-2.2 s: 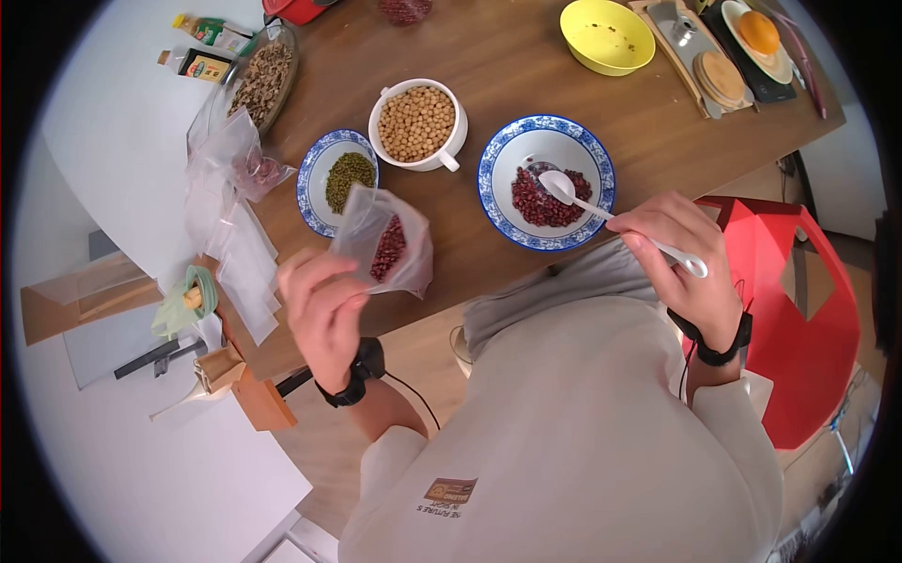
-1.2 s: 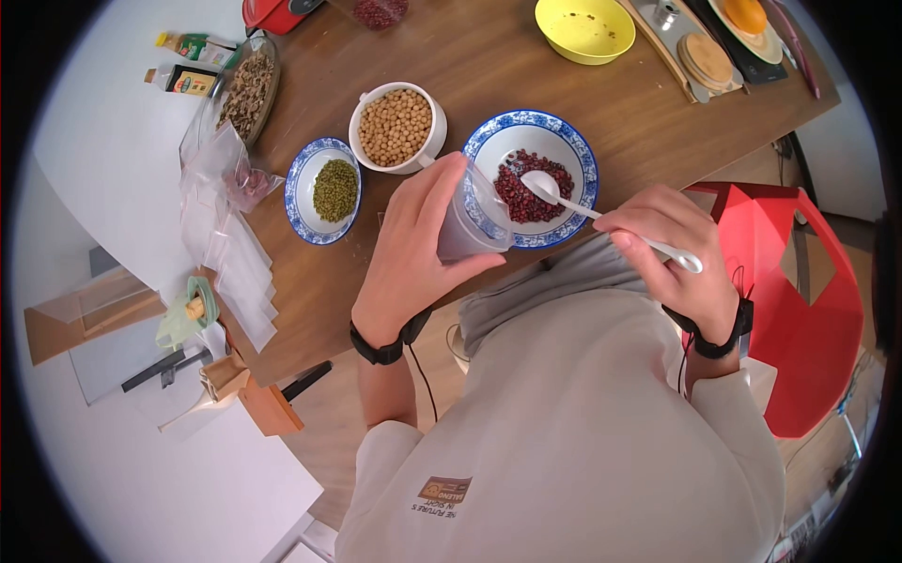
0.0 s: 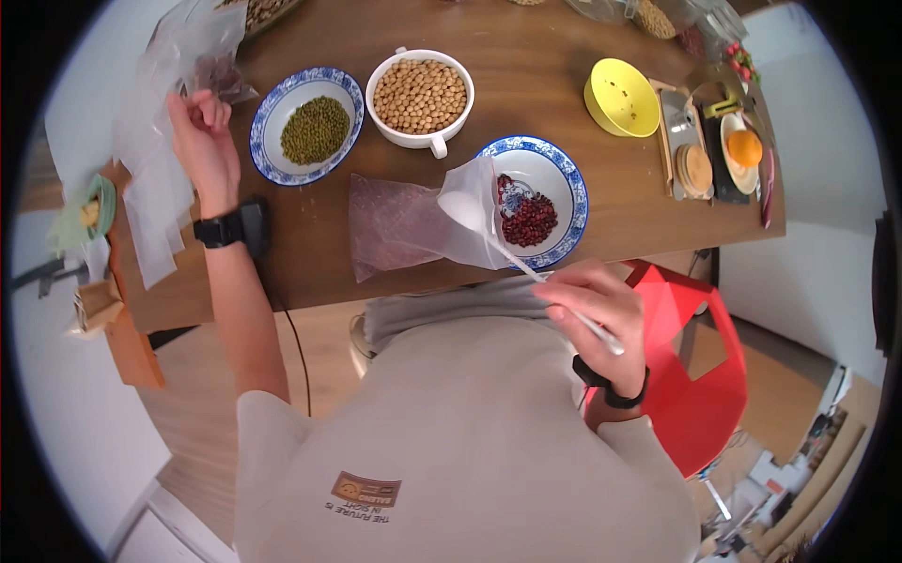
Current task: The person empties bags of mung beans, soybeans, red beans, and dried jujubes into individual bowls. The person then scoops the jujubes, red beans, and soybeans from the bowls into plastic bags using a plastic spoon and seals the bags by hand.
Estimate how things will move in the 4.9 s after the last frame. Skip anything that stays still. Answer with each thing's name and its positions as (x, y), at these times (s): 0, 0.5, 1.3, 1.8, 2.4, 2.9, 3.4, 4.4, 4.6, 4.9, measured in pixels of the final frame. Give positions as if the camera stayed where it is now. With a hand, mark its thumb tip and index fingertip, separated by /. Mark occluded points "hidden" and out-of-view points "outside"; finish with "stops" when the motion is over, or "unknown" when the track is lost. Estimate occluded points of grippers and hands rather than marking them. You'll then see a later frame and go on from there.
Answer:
white plastic spoon: (524, 267) (561, 229) (567, 261) (601, 242) (586, 250) (566, 272) (589, 267) (624, 268) (618, 264) (615, 261)
clear zip bag of red beans: (424, 221) (424, 221) (424, 221) (424, 221) (424, 221) (424, 221) (424, 221) (414, 219) (326, 213) (306, 215)
left hand: (172, 100)/(209, 94) (170, 106)/(203, 99) (176, 103)/(210, 98) (179, 102)/(213, 97) (179, 102)/(213, 96) (180, 99)/(213, 98) (179, 99)/(212, 104) (426, 252)/(446, 239) (300, 241)/(302, 235) (253, 240)/(263, 236)
right hand: (554, 308)/(546, 289) (584, 258)/(579, 243) (604, 288)/(591, 273) (614, 270)/(613, 255) (621, 277)/(612, 259) (583, 306)/(577, 290) (602, 293)/(599, 279) (630, 284)/(628, 275) (626, 279)/(624, 269) (623, 276)/(620, 267)

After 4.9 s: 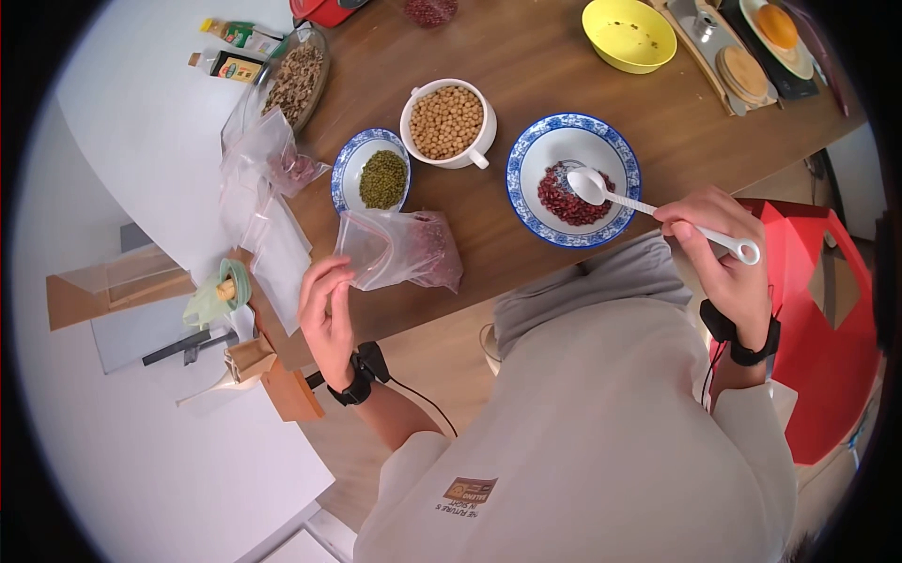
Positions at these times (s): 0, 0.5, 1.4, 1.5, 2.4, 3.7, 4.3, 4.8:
white plastic spoon: (657, 211) (664, 223) (680, 216) (684, 218) (668, 221) (658, 211) (663, 206) (628, 212)
clear zip bag of red beans: (399, 249) (472, 227) (501, 235) (498, 236) (501, 240) (525, 207) (517, 206) (509, 221)
left hand: (344, 281)/(351, 276) (450, 260)/(461, 247) (561, 182)/(569, 161) (558, 187)/(563, 170) (531, 207)/(553, 199) (538, 267)/(504, 158) (533, 280)/(485, 156) (277, 178)/(285, 153)
right hand: (672, 225)/(665, 216) (678, 232)/(673, 225) (688, 225)/(684, 217) (691, 226)/(688, 220) (676, 230)/(671, 222) (670, 225)/(665, 216) (676, 225)/(669, 212) (652, 235)/(639, 219)

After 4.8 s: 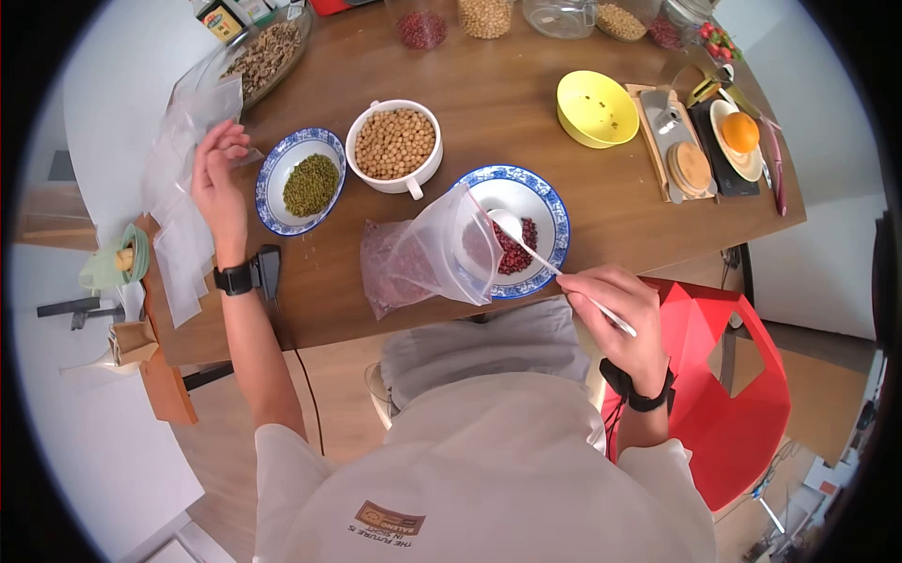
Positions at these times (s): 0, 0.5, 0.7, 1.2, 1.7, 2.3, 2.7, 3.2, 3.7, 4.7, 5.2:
white plastic spoon: (555, 270) (579, 269) (592, 265) (560, 284) (544, 272) (535, 295) (575, 249) (561, 278) (568, 266) (550, 283) (585, 255)
left hand: (216, 147)/(231, 123) (179, 176)/(212, 163) (182, 175)/(213, 168) (183, 175)/(214, 165) stops
right hand: (573, 295)/(566, 279) (610, 288)/(599, 275) (638, 297)/(624, 280) (577, 333)/(570, 316) (570, 290)/(561, 277) (568, 329)/(563, 312) (596, 286)/(592, 271) (595, 289)/(584, 278) (626, 304)/(610, 286) (576, 302)/(569, 288) (646, 289)/(628, 268)

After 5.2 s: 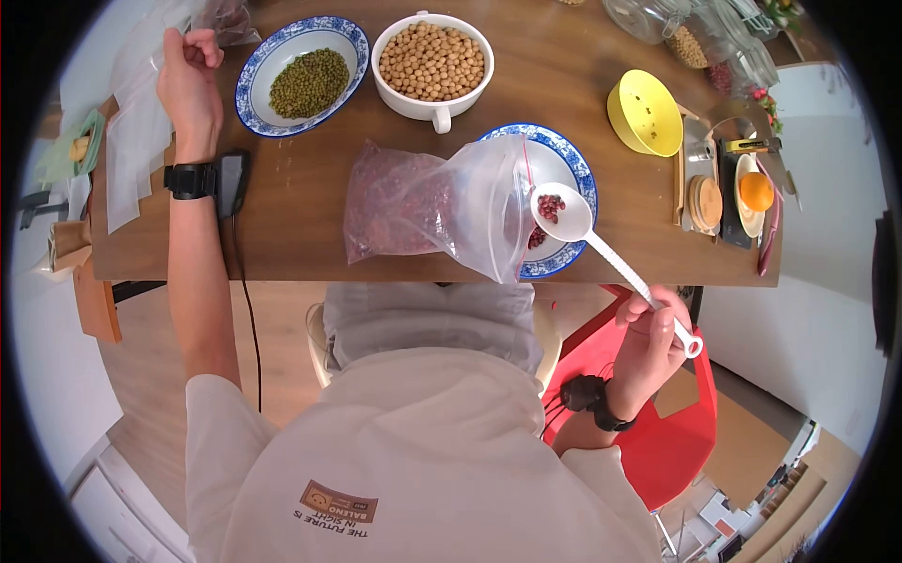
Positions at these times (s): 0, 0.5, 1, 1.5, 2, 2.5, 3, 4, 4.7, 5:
white plastic spoon: (612, 256) (618, 247) (565, 264) (618, 263) (592, 282) (581, 268) (595, 275) (587, 273) (624, 259) (566, 294)
right hand: (667, 311)/(649, 284) (636, 298)/(632, 278) (593, 288)/(585, 272) (663, 304)/(644, 282) (612, 333)/(606, 318) (590, 301)/(591, 283) (628, 299)/(613, 282) (597, 303)/(596, 285) (667, 305)/(647, 281) (599, 340)/(592, 319)

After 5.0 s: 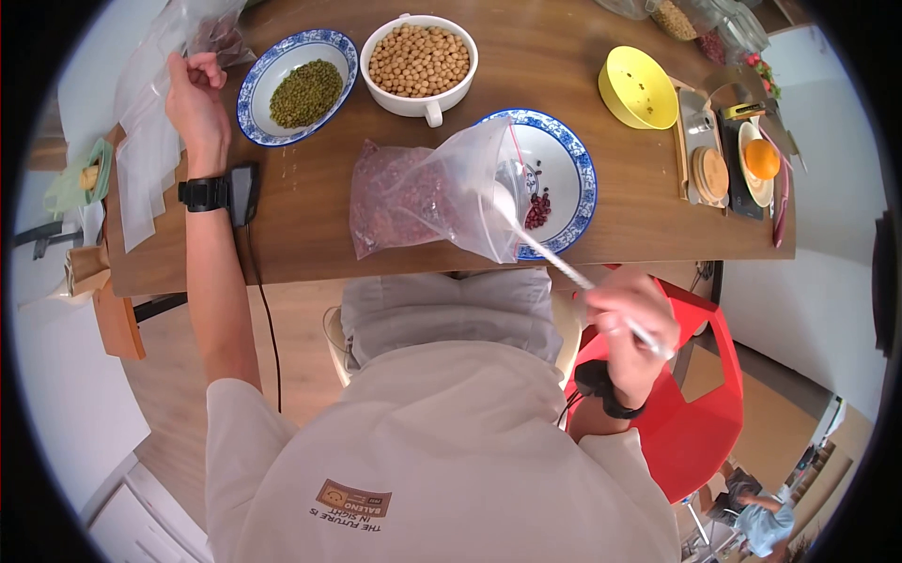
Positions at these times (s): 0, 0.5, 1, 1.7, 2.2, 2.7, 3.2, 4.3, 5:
white plastic spoon: (567, 269) (598, 224) (577, 257) (624, 230) (623, 224) (583, 252) (625, 223) (573, 245) (626, 229)
right hand: (604, 313)/(595, 293) (617, 254)/(612, 236) (605, 282)/(595, 265) (686, 285)/(660, 260) (648, 280)/(641, 259) (611, 276)/(603, 260) (678, 265)/(658, 243) (600, 270)/(591, 253) (679, 272)/(658, 248)

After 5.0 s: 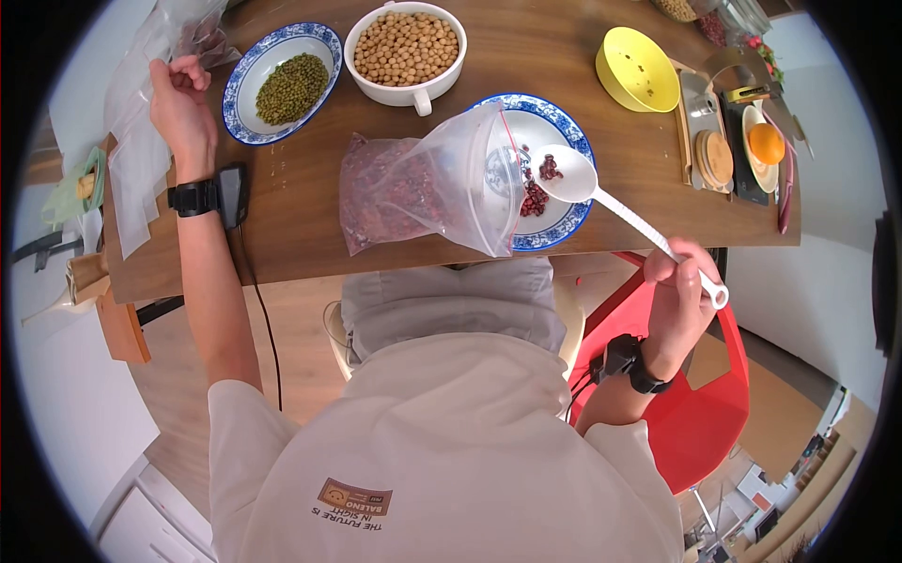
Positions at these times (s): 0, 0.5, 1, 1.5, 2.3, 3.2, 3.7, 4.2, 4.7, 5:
white plastic spoon: (629, 217) (622, 233) (579, 241) (625, 213) (601, 204) (602, 221) (581, 249) (610, 226) (574, 232) (606, 221)
right hand: (684, 263)/(662, 237) (638, 284)/(633, 264) (609, 266)/(601, 248) (684, 256)/(661, 234) (621, 234)/(614, 215) (652, 238)/(632, 226) (631, 308)/(618, 282) (631, 259)/(626, 240) (607, 257)/(597, 241) (654, 253)/(634, 235)

